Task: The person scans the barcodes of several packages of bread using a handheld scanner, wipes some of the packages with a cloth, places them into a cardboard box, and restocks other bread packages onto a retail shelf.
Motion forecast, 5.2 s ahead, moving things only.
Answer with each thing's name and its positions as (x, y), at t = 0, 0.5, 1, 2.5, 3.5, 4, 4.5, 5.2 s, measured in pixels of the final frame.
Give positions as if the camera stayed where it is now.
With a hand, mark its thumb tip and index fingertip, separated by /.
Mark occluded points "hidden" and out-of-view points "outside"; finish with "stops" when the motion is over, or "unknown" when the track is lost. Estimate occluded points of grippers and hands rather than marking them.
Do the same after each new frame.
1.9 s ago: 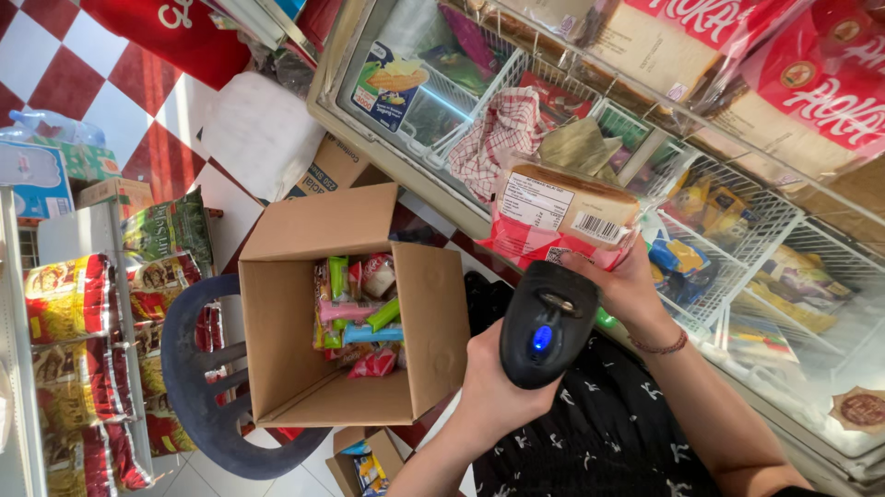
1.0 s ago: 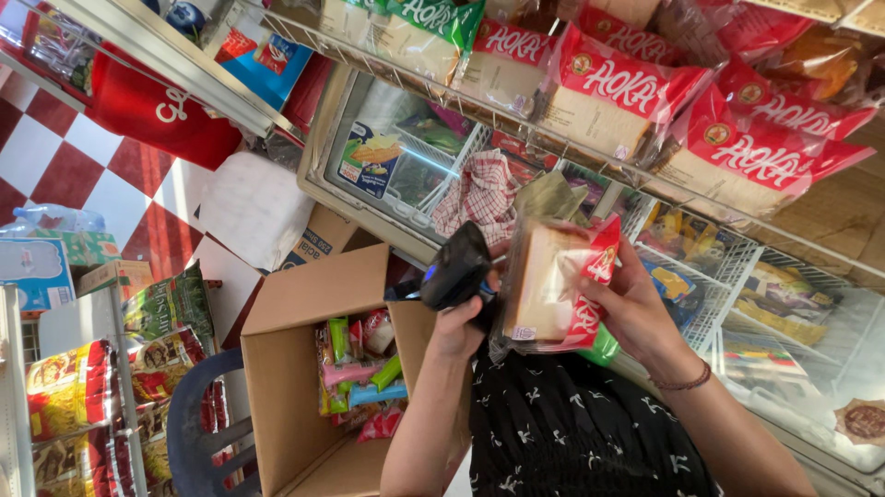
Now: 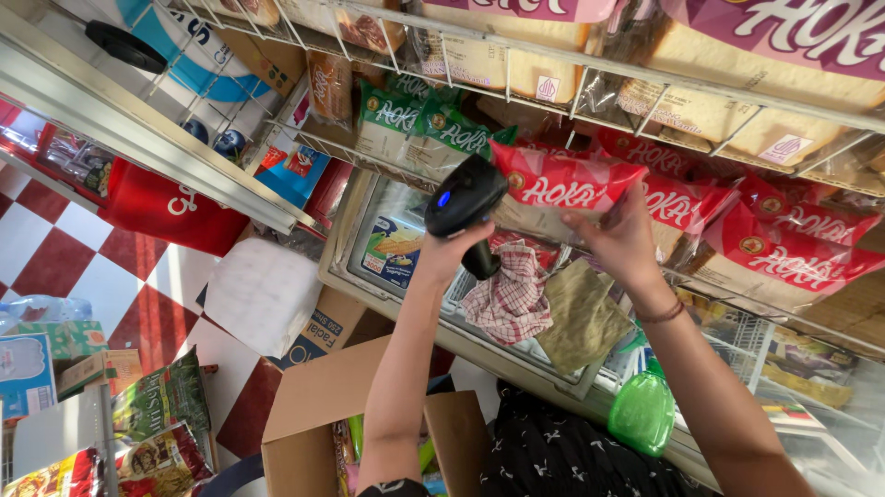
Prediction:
black handheld barcode scanner: (466, 203) (482, 173) (490, 166) (506, 307) (548, 264) stops
red Aoka bread package: (560, 193) (553, 180) (556, 175) (561, 173) hidden hidden hidden hidden
olive green cloth: (584, 315) (584, 315) (584, 315) (584, 315) (662, 382) (556, 452) outside outside
left hand: (491, 230)/(481, 204) (491, 196)/(488, 182) (491, 191)/(487, 180) (531, 325)/(511, 309) (556, 338)/(513, 314) (585, 484)/(524, 431) outside outside
right hand: (568, 215)/(597, 174) (552, 199)/(584, 156) (556, 212)/(620, 153) (589, 322)/(624, 270) (690, 380)/(681, 347) (586, 467)/(556, 421) (448, 495)/(429, 480) outside

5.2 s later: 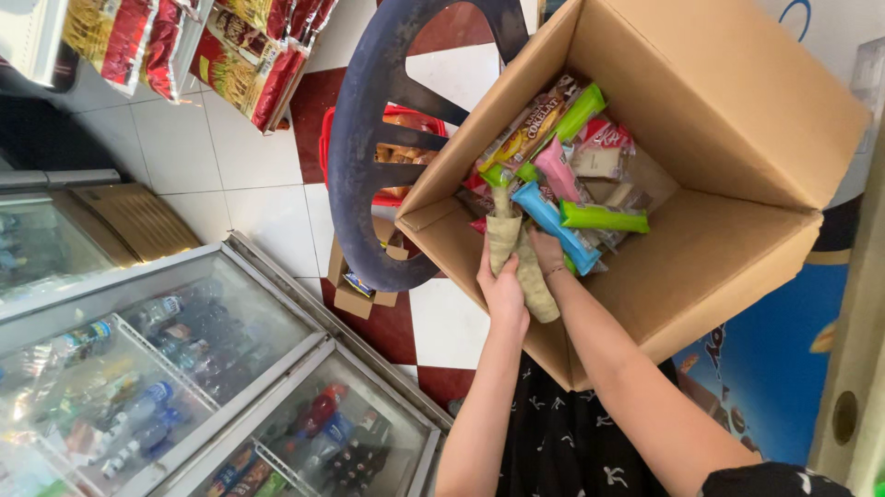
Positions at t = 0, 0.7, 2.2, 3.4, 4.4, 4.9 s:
red Aoka bread package: (487, 225) (607, 226) outside outside outside outside
olive green cloth: (520, 262) (524, 297) hidden hidden hidden hidden
left hand: (515, 258)/(495, 230) (516, 285)/(471, 248) outside outside outside outside
right hand: (527, 217)/(521, 203) (691, 273)/(671, 261) outside outside unknown

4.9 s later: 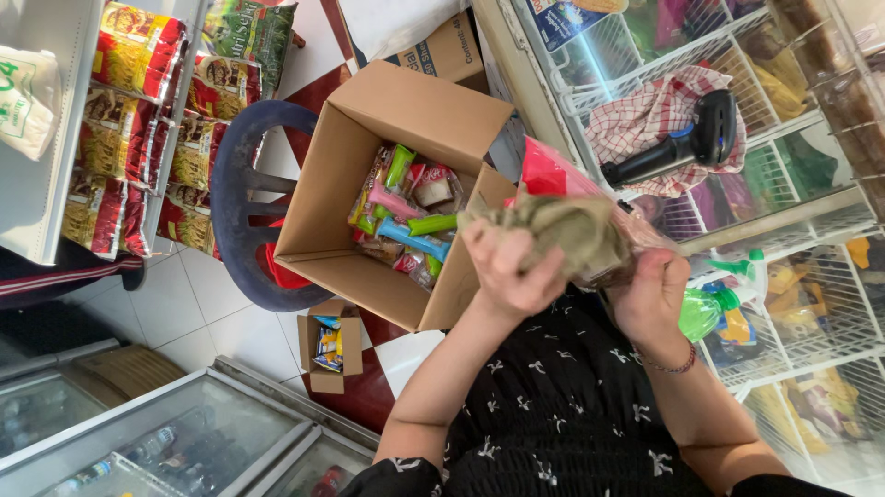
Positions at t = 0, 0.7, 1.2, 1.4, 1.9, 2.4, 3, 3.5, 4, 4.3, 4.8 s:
black handheld barcode scanner: (689, 142) (689, 142) (689, 142) (689, 142) (689, 142) (719, 144) (769, 227) (753, 232) stops
red Aoka bread package: (581, 200) (630, 200) (624, 269) (671, 262) (828, 320) (815, 341) (804, 329) (802, 328) (814, 265) (744, 185) (731, 225)
olive green cloth: (560, 235) (583, 295) (560, 244) (614, 265) (705, 245) (701, 236) stops
red and white checkered cloth: (661, 127) (661, 127) (661, 127) (661, 127) (661, 127) (661, 127) (661, 127) (687, 132) (789, 313) (719, 247) (536, 237)
left hand: (572, 254)/(569, 226) (586, 316)/(614, 309) (593, 310)/(561, 234) (620, 301)/(653, 260) (684, 276)/(714, 233) (695, 204)/(714, 170) (731, 264)/(747, 212) (715, 181)/(721, 126) (764, 318)/(854, 253) (722, 293)/(733, 243) (562, 253)/(557, 236)
right hand: (654, 247)/(616, 230) (735, 204)/(675, 166) (635, 274)/(650, 227) (689, 272)/(698, 249) outside (874, 362)/(877, 351) (863, 349)/(864, 339) (862, 350)/(870, 336) (797, 295)/(799, 260) (795, 283)/(768, 234) (871, 272)/(795, 200)

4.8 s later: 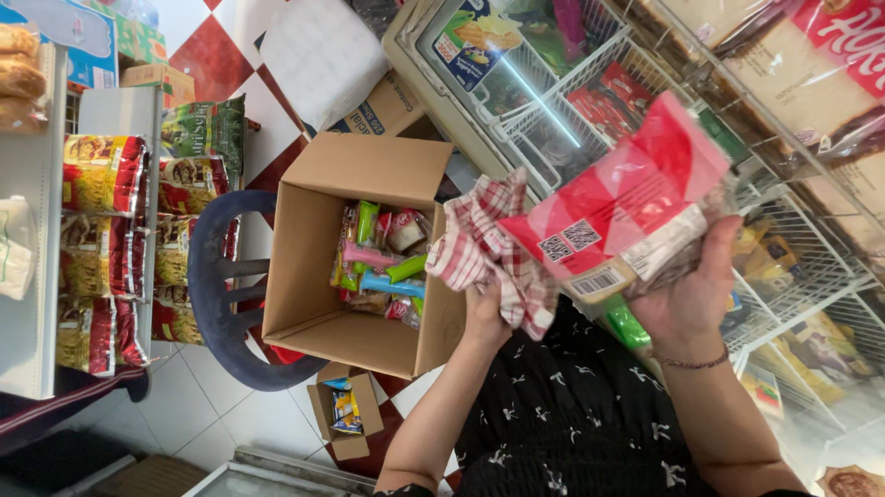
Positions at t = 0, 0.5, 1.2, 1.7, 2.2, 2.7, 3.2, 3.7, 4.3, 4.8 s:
black handheld barcode scanner: (685, 196) (685, 196) (685, 196) (685, 196) (685, 196) (685, 196) (685, 196) (677, 188) (746, 371) (694, 233)
red Aoka bread package: (629, 204) (590, 242) (561, 264) (604, 337) (685, 349) (694, 306) (684, 305) (733, 309) (738, 288) (773, 326)
red and white checkered cloth: (491, 251) (566, 334) (569, 359) (551, 416) (572, 160) (613, 155) stops
left hand: (509, 261)/(504, 246) (547, 346)/(547, 343) (545, 362)/(531, 362) (529, 409)/(519, 408) (576, 178)/(535, 149) (679, 311)/(690, 251) (643, 236)/(671, 228) (646, 229)/(644, 186) (708, 413)/(694, 371) (671, 272)/(655, 223)
right hand: (742, 217)/(672, 171) (665, 226)/(590, 196) (620, 272)/(571, 246) (668, 339)/(642, 296) (762, 348)/(730, 303) (636, 360)/(770, 302) (708, 333)/(722, 298) (749, 341)/(772, 317) (741, 324)/(766, 298) (760, 351)/(807, 331)

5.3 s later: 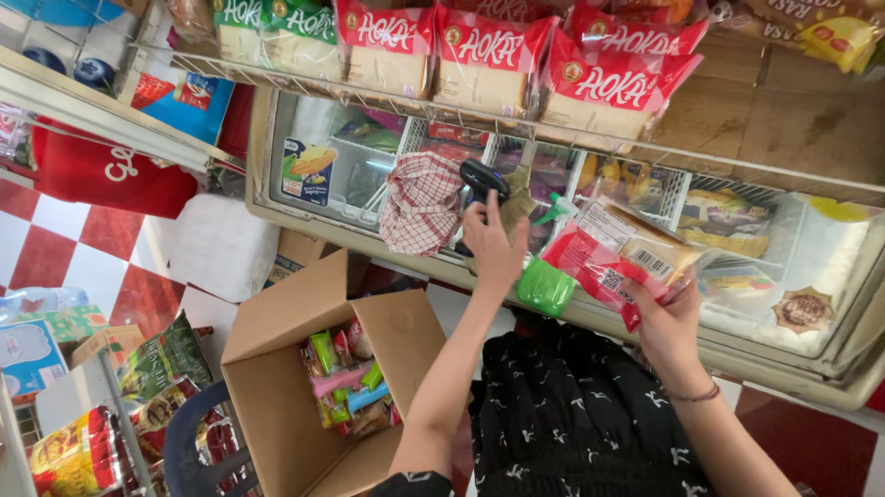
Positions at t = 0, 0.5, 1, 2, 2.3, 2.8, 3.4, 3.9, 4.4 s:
red Aoka bread package: (619, 258) (568, 241) (636, 242) (594, 86) (602, 74) (615, 72) (613, 93) stops
left hand: (525, 220)/(489, 189) (516, 231)/(524, 207) (486, 222)/(546, 190) (559, 123)/(534, 83) (559, 114)/(533, 71) (568, 107)/(552, 60) (542, 111)/(532, 99) (547, 92)/(549, 86) (550, 91)/(552, 87)
right hand: (628, 285)/(654, 252) (613, 251)/(663, 188) (650, 245)/(676, 199) (607, 132)/(668, 48) (612, 117)/(676, 28) (624, 112)/(647, 48) (657, 101)/(657, 108) (674, 97)/(661, 128) (676, 89)/(671, 116)

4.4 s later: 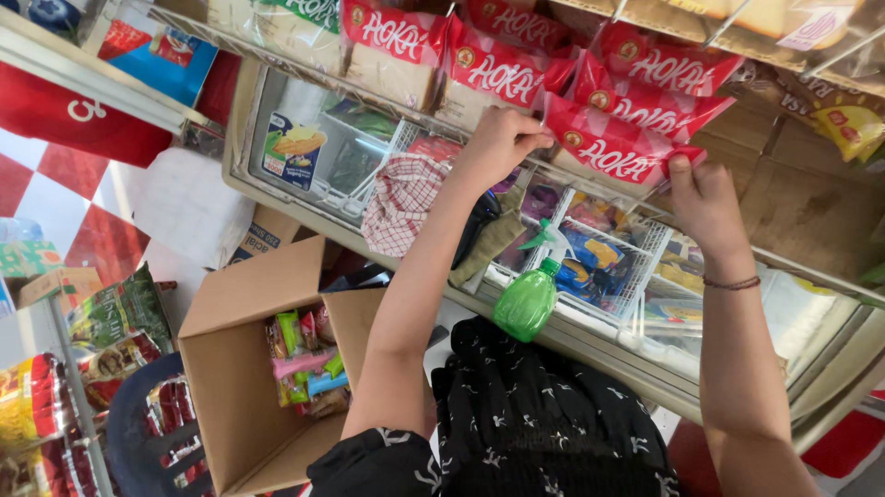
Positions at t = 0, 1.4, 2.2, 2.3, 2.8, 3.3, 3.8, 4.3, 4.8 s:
black handheld barcode scanner: (478, 224) (478, 224) (478, 224) (478, 224) (478, 224) (478, 224) (478, 224) (478, 224) (455, 191)
red Aoka bread package: (615, 152) hidden hidden hidden hidden hidden hidden hidden (598, 131)
red Aoka bread package: hidden (264, 363) (274, 336) (277, 337) (284, 353) (275, 360) (251, 430) (372, 365) (486, 260)
left hand: (548, 136)/(551, 131) (310, 373)/(307, 366) (307, 335)/(315, 331) (309, 334)/(315, 334) (306, 353)/(311, 351) (256, 423)/(246, 420) (215, 447)/(207, 421) (316, 402)/(302, 367) (422, 246)/(416, 229)
right hand: (673, 155)/(663, 178) (263, 355)/(262, 353) (262, 326)/(262, 322) (264, 327)/(265, 323) (262, 360)/(262, 367) (296, 371)/(295, 367) (301, 432)/(259, 427) (411, 365)/(402, 323) (506, 278)/(511, 240)

